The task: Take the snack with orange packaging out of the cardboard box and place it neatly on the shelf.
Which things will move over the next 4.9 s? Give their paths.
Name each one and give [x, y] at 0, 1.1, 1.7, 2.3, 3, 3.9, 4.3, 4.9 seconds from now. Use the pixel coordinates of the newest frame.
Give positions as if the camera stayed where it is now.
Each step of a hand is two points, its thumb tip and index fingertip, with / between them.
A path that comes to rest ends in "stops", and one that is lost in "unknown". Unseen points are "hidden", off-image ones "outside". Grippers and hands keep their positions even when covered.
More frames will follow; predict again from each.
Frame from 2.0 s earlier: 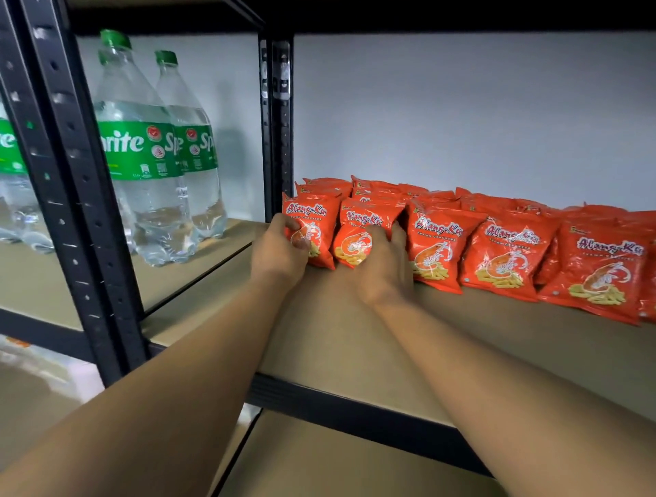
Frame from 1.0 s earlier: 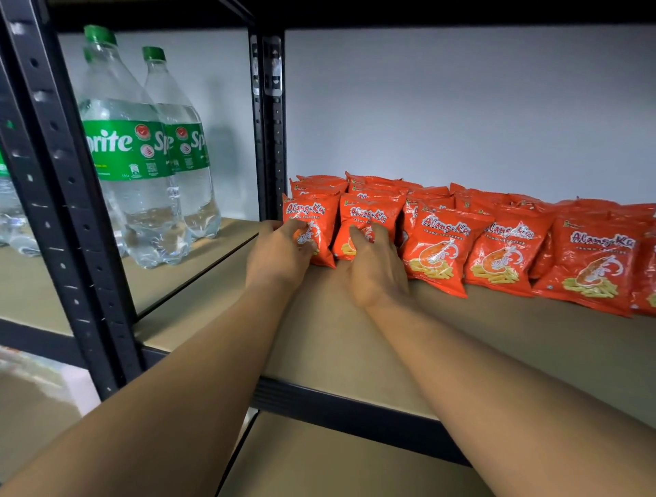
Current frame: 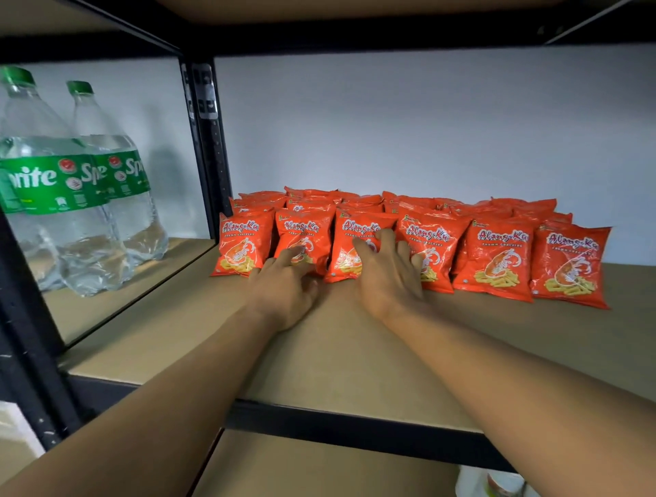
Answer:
left hand: [317, 280]/[318, 264] [451, 282]/[457, 248] outside outside outside outside outside outside
right hand: [371, 267]/[357, 235] [511, 290]/[500, 246] outside outside outside outside outside outside

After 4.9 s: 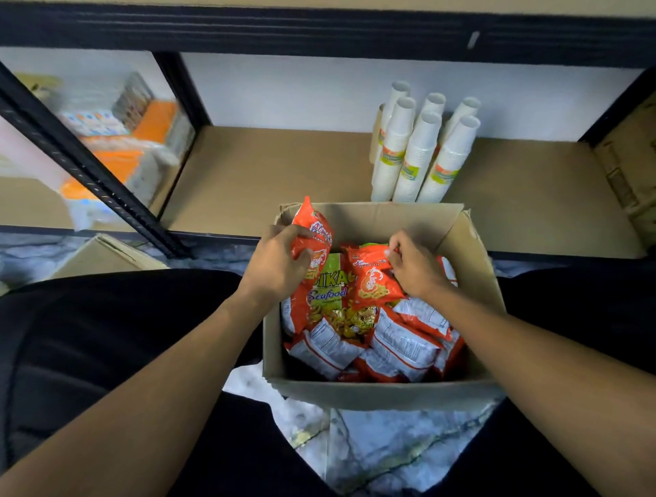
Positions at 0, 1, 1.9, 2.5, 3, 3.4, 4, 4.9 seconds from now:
orange snack bag: [311, 238] [301, 71] outside outside outside outside outside outside
orange snack bag: [373, 275] [419, 116] outside outside outside outside outside outside
left hand: [309, 246]/[312, 232] [282, 70]/[284, 48] outside outside outside outside outside [314, 289]/[317, 280]
right hand: [388, 248]/[394, 253] [441, 61]/[426, 60] outside outside outside outside outside [348, 276]/[343, 270]

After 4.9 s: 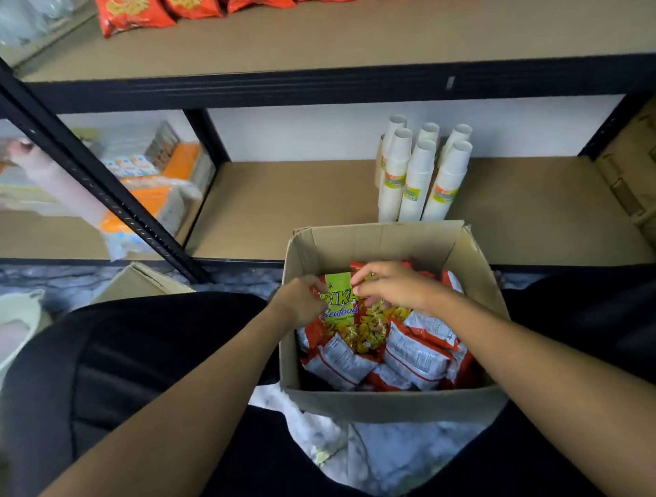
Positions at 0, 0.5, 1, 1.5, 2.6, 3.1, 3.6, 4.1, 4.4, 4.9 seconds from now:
orange snack bag: [310, 334] [307, 306] [314, 308] [322, 268] [322, 235] outside outside outside outside outside
orange snack bag: [339, 363] [339, 363] [336, 367] [365, 307] [385, 258] [401, 47] outside [388, 5] outside outside
left hand: [326, 305]/[328, 297] [320, 320]/[325, 313] [330, 328]/[324, 321] [326, 281]/[320, 264] [329, 258]/[324, 238] [284, 78]/outside outside outside outside outside
right hand: [356, 291]/[352, 286] [354, 327]/[341, 316] [351, 334]/[345, 347] [371, 309]/[371, 301] [385, 266]/[381, 236] [412, 58]/outside outside outside outside outside

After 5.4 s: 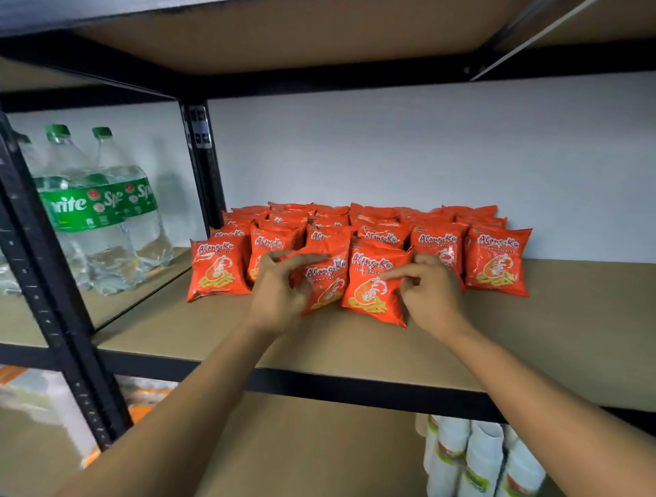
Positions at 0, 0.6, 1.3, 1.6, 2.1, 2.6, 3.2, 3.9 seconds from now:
orange snack bag: [218, 267] [218, 267] [218, 267] [218, 267] [218, 267] [219, 264] [225, 256] [216, 257]
orange snack bag: [321, 274] [324, 259] [323, 258] [323, 258] [323, 258] [309, 258] [320, 260] [311, 254]
orange snack bag: [377, 281] [378, 262] [376, 261] [378, 260] [377, 262] [382, 265] stops
left hand: [310, 279]/[328, 255] [313, 265]/[327, 235] [323, 266]/[315, 242] [312, 268]/[312, 241] [307, 271]/[311, 244] [233, 273]/[207, 259] [223, 278]/[209, 255] [229, 276]/[211, 256]
right hand: [408, 281]/[381, 275] [383, 279]/[384, 253] [381, 276]/[384, 245] [385, 275]/[384, 243] [380, 273]/[384, 243] [293, 282]/[294, 254] [266, 286]/[264, 261] [270, 287]/[274, 261]

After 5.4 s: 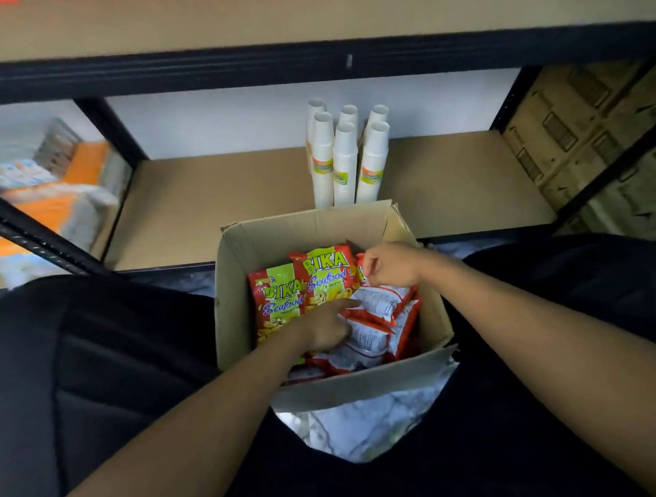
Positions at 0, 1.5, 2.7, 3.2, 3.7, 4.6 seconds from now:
orange snack bag: [364, 336] [302, 298] [191, 73] outside outside outside
orange snack bag: [381, 300] [344, 270] [327, 28] outside outside outside
left hand: [341, 325]/[360, 304] [305, 304]/[300, 286] [204, 107]/[183, 66] outside outside outside
right hand: [370, 280]/[364, 278] [350, 288]/[340, 259] [322, 24]/outside outside outside outside

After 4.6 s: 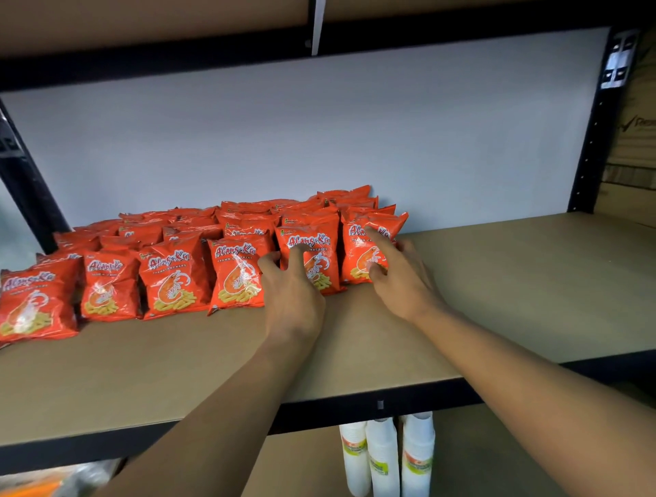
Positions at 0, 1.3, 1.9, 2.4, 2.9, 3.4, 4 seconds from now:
left hand: [299, 288]/[304, 245] [304, 289]/[303, 249] [314, 486]/[312, 467] outside outside outside outside
right hand: [372, 264]/[368, 226] [373, 264]/[375, 219] [389, 473]/[362, 456] outside outside outside outside

